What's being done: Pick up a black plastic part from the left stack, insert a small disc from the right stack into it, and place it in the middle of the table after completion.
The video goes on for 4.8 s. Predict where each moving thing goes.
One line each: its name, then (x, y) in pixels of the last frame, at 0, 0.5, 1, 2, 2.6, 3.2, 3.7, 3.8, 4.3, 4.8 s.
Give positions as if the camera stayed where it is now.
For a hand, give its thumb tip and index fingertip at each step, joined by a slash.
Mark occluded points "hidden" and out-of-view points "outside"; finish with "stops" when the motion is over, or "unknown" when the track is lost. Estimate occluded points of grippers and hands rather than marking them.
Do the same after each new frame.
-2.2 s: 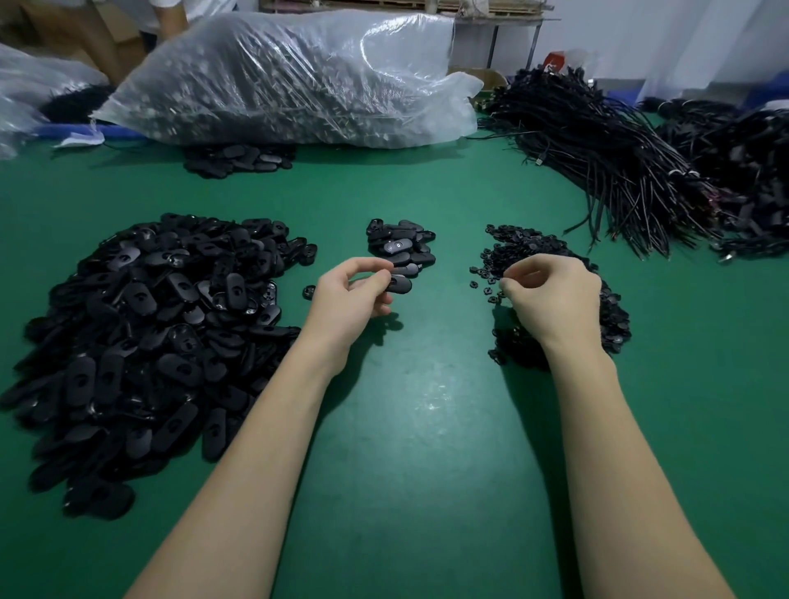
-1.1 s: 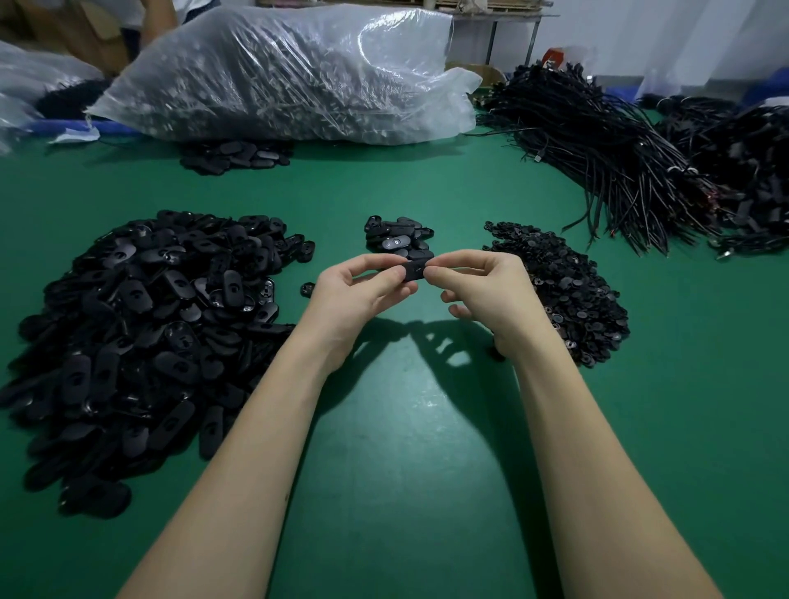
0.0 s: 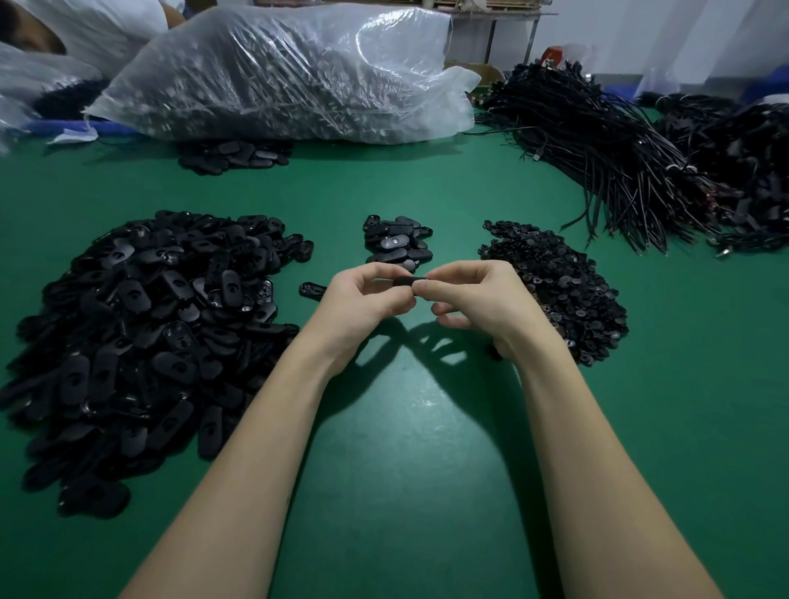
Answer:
black oval plastic part: (406, 282) (404, 284) (401, 291) (413, 268) (401, 228) hidden hidden hidden hidden hidden
black oval plastic part: (313, 291) (313, 291) (313, 291) (313, 291) (313, 291) (313, 291) (334, 239) (339, 228) (405, 272) (414, 278)
left hand: (410, 297)/(411, 283) (407, 298)/(410, 282) (401, 301)/(404, 292) (387, 274)/(392, 277) (387, 276)/(392, 280) (384, 287)/(397, 285) (370, 284)/(385, 276) (389, 277)/(399, 279) (396, 272)/(398, 274) (398, 278)/(401, 280)
right hand: (413, 285)/(422, 284) (412, 287)/(418, 285) (412, 295)/(416, 295) (419, 276)/(419, 260) (411, 234)/(406, 219) (322, 271)/(332, 260) (322, 252)/(335, 238) (335, 236)/(358, 228) (420, 271)/(417, 263) (498, 292)/(490, 288)

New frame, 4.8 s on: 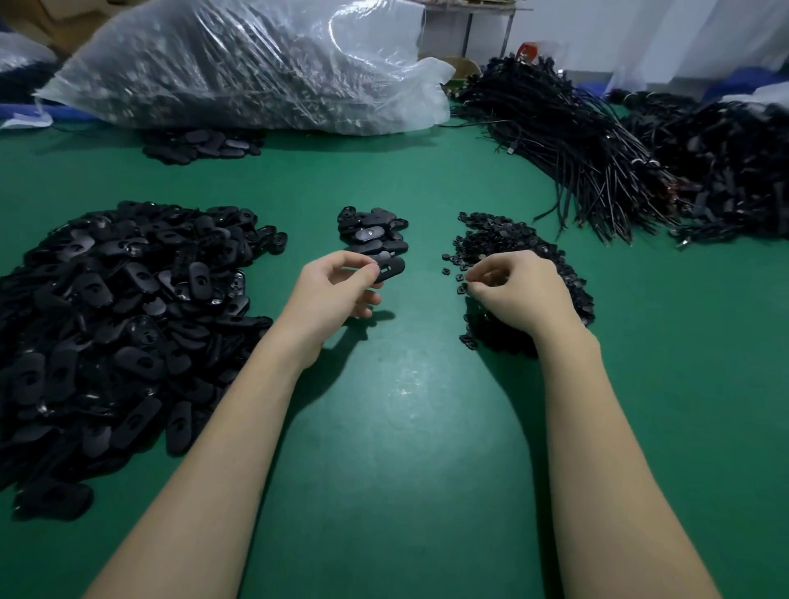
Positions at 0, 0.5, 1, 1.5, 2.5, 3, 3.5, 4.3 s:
black oval plastic part: (388, 268) (387, 264) (374, 256) (376, 263) (382, 265) (375, 272) (369, 279) (367, 273)
small black disc: hidden (425, 253) (382, 260) (382, 263) hidden hidden hidden hidden
left hand: (373, 269)/(376, 271) (374, 276)/(375, 264) (371, 272)/(379, 238) (365, 258)/(368, 258) (373, 277)/(377, 262) (372, 279)/(368, 268) (372, 287)/(373, 277) (354, 273)/(354, 267)
right hand: (472, 282)/(464, 279) (435, 258)/(432, 254) (387, 273)/(384, 263) (389, 266)/(385, 261) (384, 268)/(397, 263) (385, 280)/(387, 274) (383, 287)/(386, 283) (372, 285)/(367, 266)

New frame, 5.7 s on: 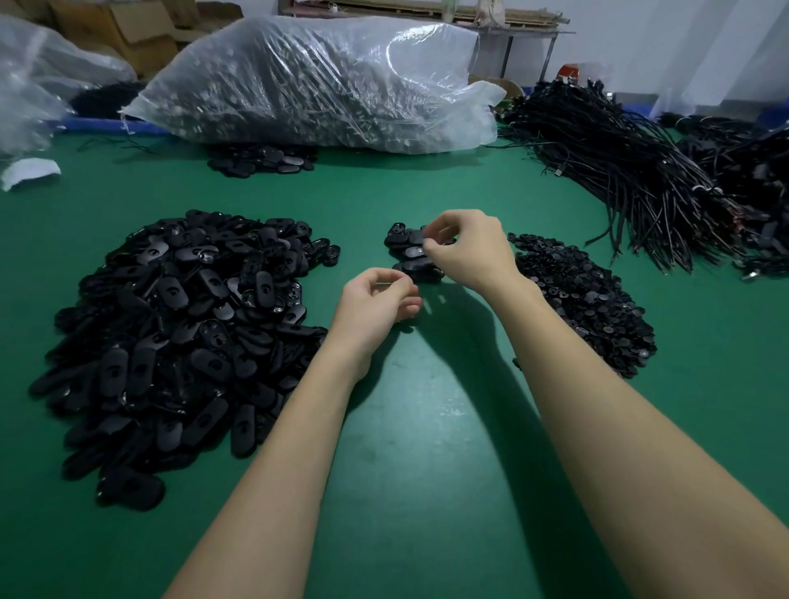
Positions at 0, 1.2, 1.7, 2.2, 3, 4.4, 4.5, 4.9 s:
black oval plastic part: hidden hidden (320, 298) (406, 245) (435, 282) (448, 289) stops
right hand: (428, 239)/(424, 237) (302, 309)/(296, 298) (318, 289)/(302, 289) (408, 245)/(398, 237) (519, 306)/(508, 302) (463, 285)/(471, 273) (461, 284)/(472, 271) (459, 288)/(468, 278)

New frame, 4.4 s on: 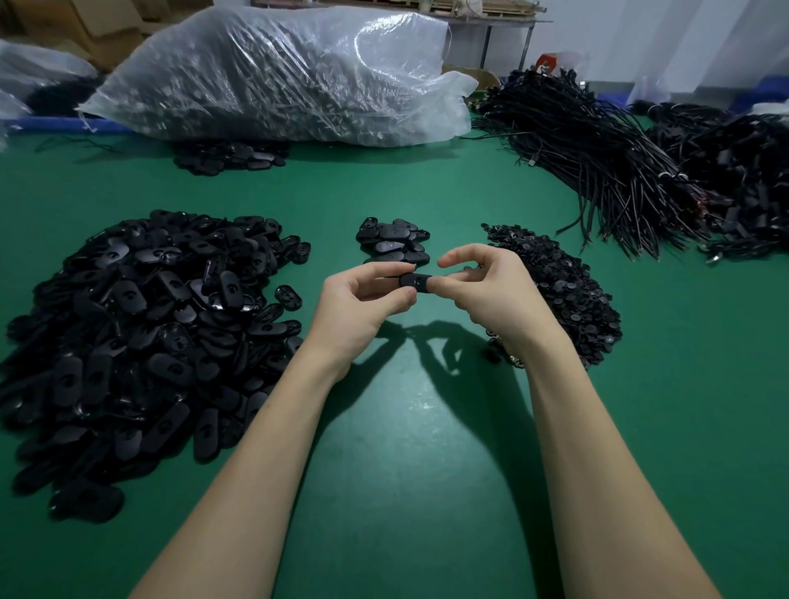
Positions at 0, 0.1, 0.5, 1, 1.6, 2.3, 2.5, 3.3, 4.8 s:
black oval plastic part: (415, 283) (417, 283) (417, 286) (413, 290) (411, 295) (407, 296) (406, 295) (406, 300) (374, 265)
left hand: (412, 294)/(412, 268) (415, 295)/(414, 269) (417, 299)/(417, 275) (410, 296)/(410, 283) (407, 301)/(410, 293) (402, 301)/(407, 294) (404, 301)/(406, 292) (404, 306)/(408, 299) (276, 273)/(255, 246)
right hand: (430, 278)/(438, 266) (427, 278)/(438, 264) (426, 281)/(435, 272) (424, 291)/(423, 285) (418, 303)/(421, 299) (414, 305)/(417, 302) (414, 301)/(420, 298) (412, 308)/(418, 305) (375, 277)/(370, 271)

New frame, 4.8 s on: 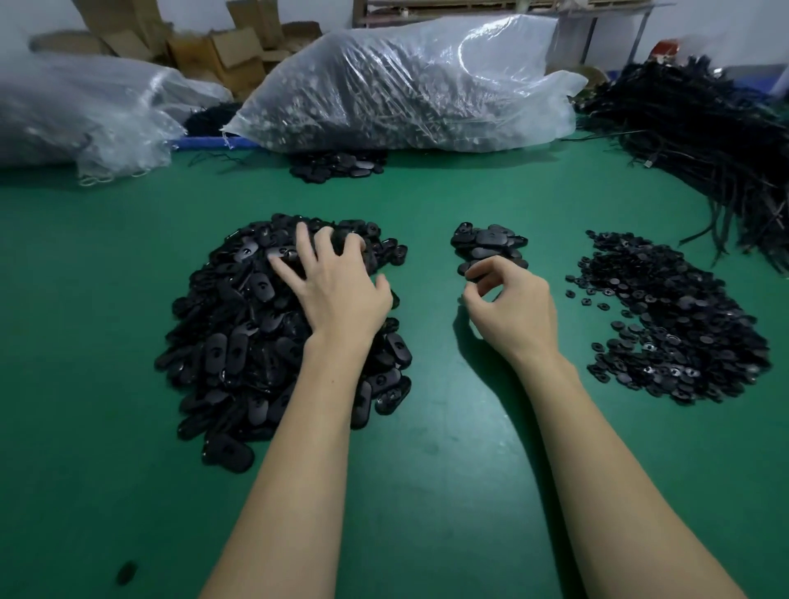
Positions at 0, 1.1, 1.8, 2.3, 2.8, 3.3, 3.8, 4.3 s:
black oval plastic part: hidden (421, 270) (504, 267) (520, 291) stops
small black disc: hidden hidden hidden hidden hidden hidden (598, 285) (569, 273)
left hand: (379, 273)/(361, 248) (426, 251)/(413, 249) (506, 283)/(507, 258) (519, 297)/(518, 279) (526, 288)/(522, 267) (519, 301)/(517, 274) (520, 304)/(505, 281) (529, 301)/(516, 279)
right hand: (472, 282)/(467, 276) (452, 286)/(447, 286) (515, 274)/(512, 266) (561, 273)/(551, 279) (628, 304)/(610, 287) (619, 297)/(607, 285) (611, 285)/(599, 282) (575, 271)/(574, 272)

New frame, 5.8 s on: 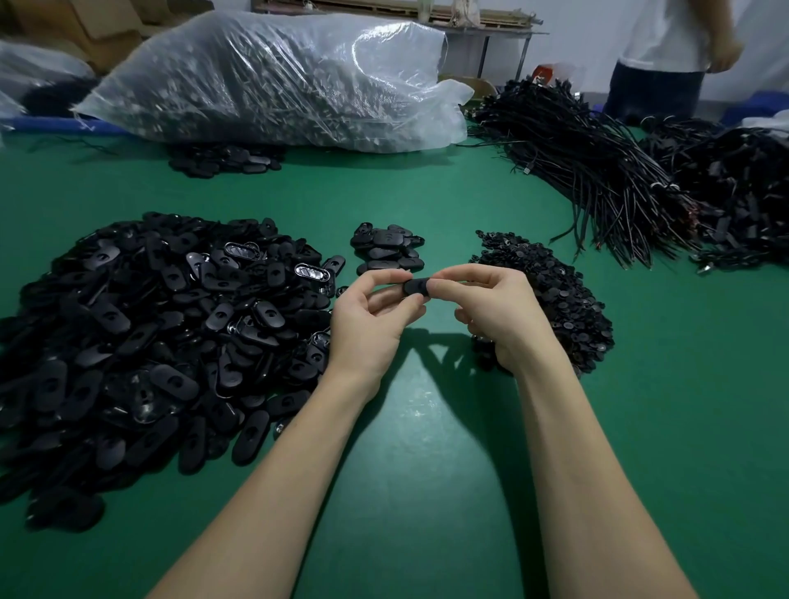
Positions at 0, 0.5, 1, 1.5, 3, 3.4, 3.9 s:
black oval plastic part: (418, 288) (416, 289) (420, 289) (416, 291) (395, 240) hidden hidden
small pile of black plastic parts: (387, 248) (387, 248) (387, 248) (387, 248) (387, 248) (362, 246) (386, 213)
left hand: (420, 301)/(411, 280) (421, 302)/(410, 281) (419, 297)/(412, 283) (414, 298)/(406, 284) (388, 281)/(380, 276) (390, 286)/(379, 281) (394, 285)/(388, 283)
right hand: (428, 284)/(434, 283) (424, 283)/(429, 285) (421, 297)/(425, 290) (429, 295)/(429, 289) (384, 235)/(383, 227) (346, 253)/(354, 225) (376, 215)/(388, 207)

